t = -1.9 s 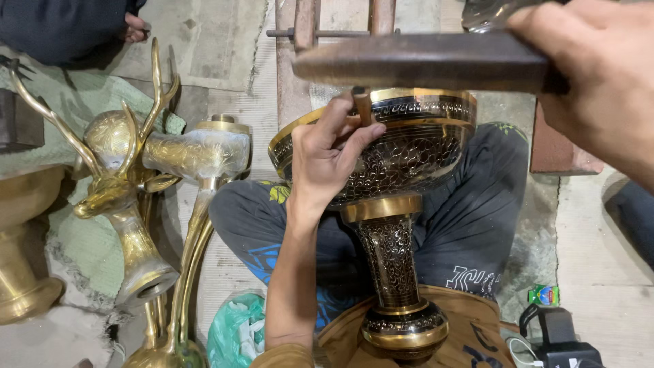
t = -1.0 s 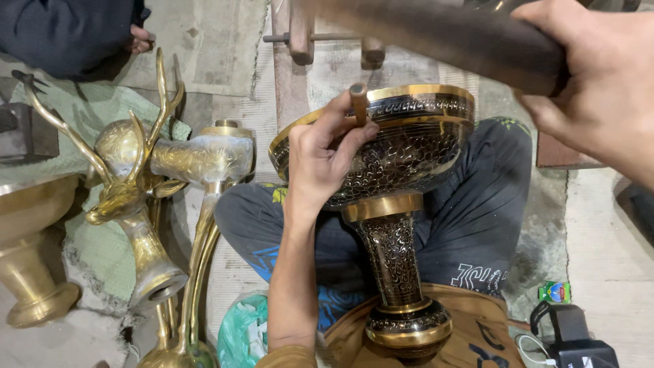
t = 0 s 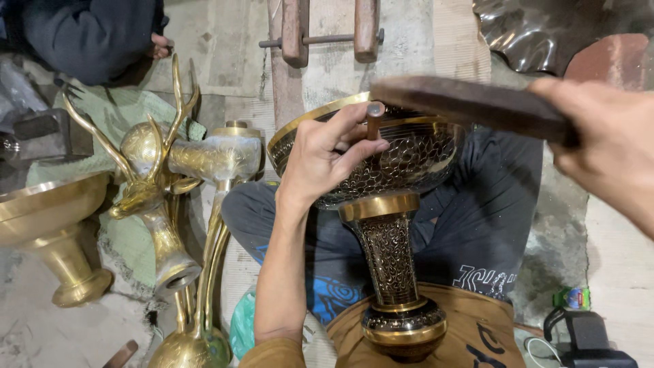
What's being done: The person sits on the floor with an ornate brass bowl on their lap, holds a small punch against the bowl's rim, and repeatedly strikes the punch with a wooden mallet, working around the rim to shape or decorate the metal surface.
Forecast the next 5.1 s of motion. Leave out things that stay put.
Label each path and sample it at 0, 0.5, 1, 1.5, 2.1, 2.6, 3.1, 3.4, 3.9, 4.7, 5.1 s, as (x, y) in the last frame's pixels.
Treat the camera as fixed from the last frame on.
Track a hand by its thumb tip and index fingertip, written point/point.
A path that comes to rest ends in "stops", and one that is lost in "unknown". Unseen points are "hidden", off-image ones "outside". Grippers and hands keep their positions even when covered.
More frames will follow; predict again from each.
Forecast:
dark wooden mallet stick: (475, 105) (492, 89) (493, 108) (502, 95) (493, 94) (527, 62) (491, 91) (485, 105) (487, 107) stops
small orange-brown metal punch: (373, 125) (373, 124) (375, 128) (377, 125) (381, 119) (368, 108) (378, 112) stops
left hand: (380, 143)/(377, 106) (379, 144)/(372, 110) (379, 144)/(376, 106) (378, 141)/(380, 103) (382, 139)/(380, 110) (378, 129)/(371, 90) (381, 129)/(376, 95) (381, 133)/(382, 94) (368, 132)/(373, 95) (368, 134)/(377, 97) (370, 134)/(381, 95)
right hand: (546, 130)/(530, 90) (558, 126)/(555, 70) (574, 131)/(562, 82) (559, 125)/(565, 72) (564, 129)/(556, 80) (541, 118)/(542, 55) (575, 122)/(549, 74) (551, 145)/(535, 95) (557, 137)/(559, 85) (550, 139)/(542, 92) (544, 147)/(540, 98)

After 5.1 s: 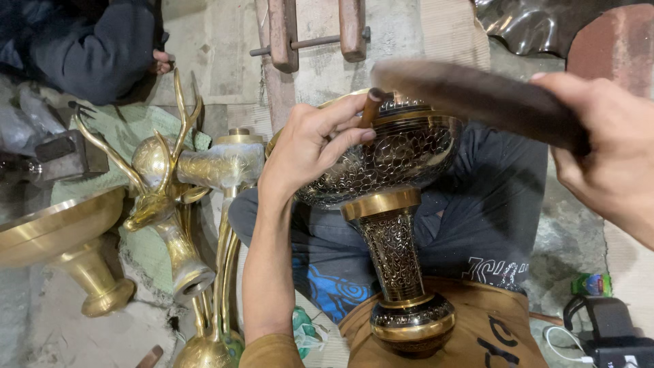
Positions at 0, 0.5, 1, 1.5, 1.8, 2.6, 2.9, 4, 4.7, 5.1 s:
dark wooden mallet stick: (483, 100) (513, 84) (588, 91) (471, 91) (436, 68) (429, 11) (441, 54) (474, 17) (540, 99) (536, 147)
small orange-brown metal punch: (370, 111) (371, 111) (370, 108) (343, 109) (346, 110) (347, 107) (348, 108) (345, 108) (394, 146) (402, 149)
left hand: (366, 132)/(374, 92) (364, 130)/(374, 91) (364, 129)/(371, 89) (359, 122)/(341, 95) (363, 119)/(347, 104) (362, 118)/(349, 108) (362, 121)/(350, 105) (355, 122)/(350, 100) (394, 161)/(405, 129) (396, 163)/(409, 136)
right hand: (547, 132)/(538, 82) (552, 131)/(535, 81) (551, 126)/(532, 75) (557, 114)/(515, 61) (535, 64)/(505, 8) (533, 37)/(491, 15) (535, 49)/(469, 6) (543, 58)/(483, 9) (508, 160)/(541, 130) (524, 180)/(541, 160)

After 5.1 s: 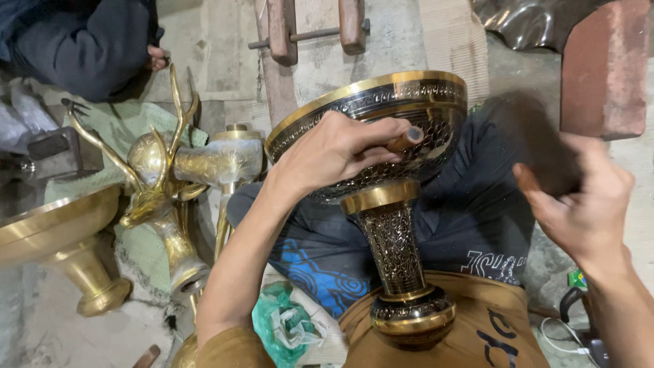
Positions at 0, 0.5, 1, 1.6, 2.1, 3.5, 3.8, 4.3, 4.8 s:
dark wooden mallet stick: (533, 141) (514, 151) (530, 148) (555, 141) (517, 147) (512, 138) (599, 109) (529, 135) (602, 100)
small orange-brown metal punch: (402, 143) (406, 144) (407, 144) (414, 141) (414, 136) (410, 128) (414, 126) (416, 126) (421, 122)
left hand: (395, 158)/(409, 129) (397, 160)/(411, 130) (398, 159)/(414, 132) (406, 159)/(423, 132) (406, 154)/(424, 120) (400, 147)/(420, 112) (405, 146)/(425, 116) (407, 146)/(427, 116) (407, 143)/(432, 110)
right hand: (522, 174)/(538, 153) (544, 177)/(553, 140) (551, 177)/(573, 137) (558, 177)/(584, 136) (555, 173)/(560, 141) (567, 168)/(563, 132) (564, 169)/(570, 150) (567, 167)/(588, 133) (567, 169)/(582, 131)

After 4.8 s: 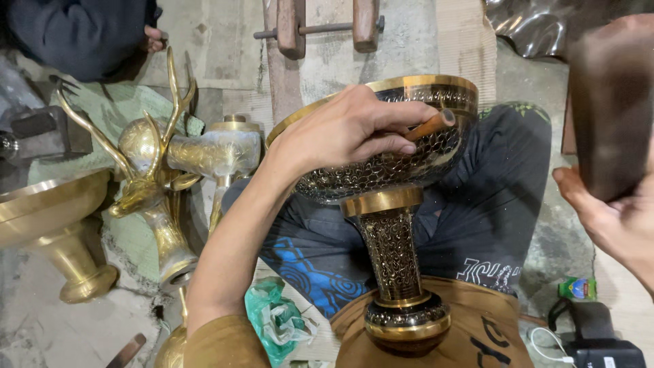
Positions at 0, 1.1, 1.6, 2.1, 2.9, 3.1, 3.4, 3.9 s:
dark wooden mallet stick: (610, 114) (529, 140) (583, 112) (525, 136) (525, 136) (620, 171) (513, 135) (529, 130)
small orange-brown metal punch: (428, 127) (416, 115) (420, 115) (421, 117) (421, 111) stops
left hand: (413, 147)/(441, 115) (406, 135)/(425, 97) (409, 138)/(433, 97) (409, 137)/(435, 100) (411, 132)/(435, 93) (408, 129)/(429, 87) (410, 129)/(435, 86) (407, 133)/(433, 95)
right hand: (569, 182)/(587, 145) (553, 174)/(570, 140) (551, 171)/(582, 131) (559, 173)/(574, 135) (558, 180)/(561, 141) (554, 175)/(561, 134) (531, 191)/(539, 143) (537, 168)/(574, 130)

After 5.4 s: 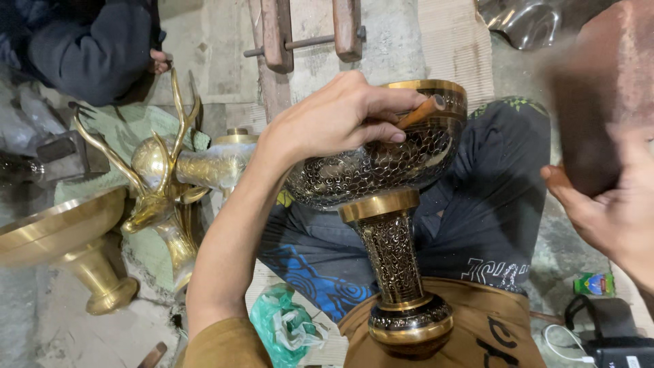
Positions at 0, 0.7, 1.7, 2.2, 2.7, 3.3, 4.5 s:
dark wooden mallet stick: (585, 125) (541, 130) (475, 136) (491, 100) (511, 86) (496, 101) (481, 113)
small orange-brown metal punch: (418, 114) (409, 104) (370, 110) (372, 106) (374, 106) (377, 104) (361, 125)
left hand: (403, 136)/(430, 98) (396, 130)/(416, 88) (379, 130)/(374, 86) (381, 128)/(372, 87) (380, 129)/(375, 90) (383, 128)/(377, 87) (374, 139)/(363, 102)
right hand: (544, 172)/(563, 154) (544, 181)/(565, 143) (529, 180)/(515, 125) (553, 138)/(543, 65) (560, 127)/(539, 67) (562, 130)/(543, 64) (546, 137)/(518, 84)

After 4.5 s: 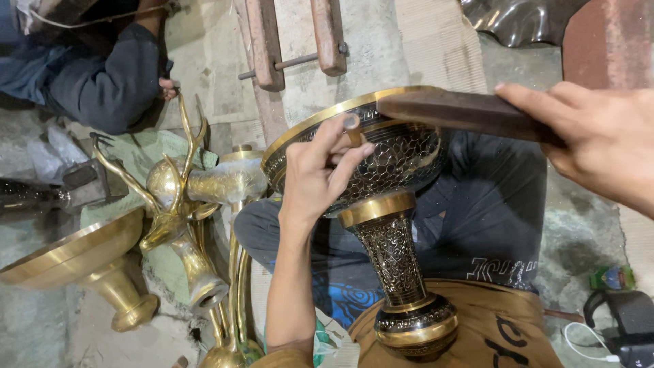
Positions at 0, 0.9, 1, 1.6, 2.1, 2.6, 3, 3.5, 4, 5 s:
dark wooden mallet stick: (473, 113) (478, 81) (474, 98) (466, 103) (483, 81) (584, 45) (463, 114) (420, 127) (409, 131) (415, 119)
small orange-brown metal punch: (355, 134) (357, 129) (358, 132) (358, 132) (357, 126) (351, 120) (343, 155) (338, 164) (339, 168) (342, 161)
left hand: (369, 146)/(354, 112) (371, 143)/(354, 115) (371, 144)/(355, 115) (371, 145)/(356, 119) (368, 143)/(355, 111) (366, 136)/(350, 103) (364, 153)/(345, 137) (360, 159)/(339, 156) (359, 161)/(343, 159) (359, 160)/(344, 151)
right hand: (540, 132)/(505, 83) (572, 107)/(508, 61) (570, 106)/(511, 58) (566, 110)/(509, 62) (561, 110)/(525, 51) (529, 87)/outside (549, 132)/(505, 83) (535, 122)/(485, 83) (525, 117)/(455, 80) (530, 111)/(471, 66)

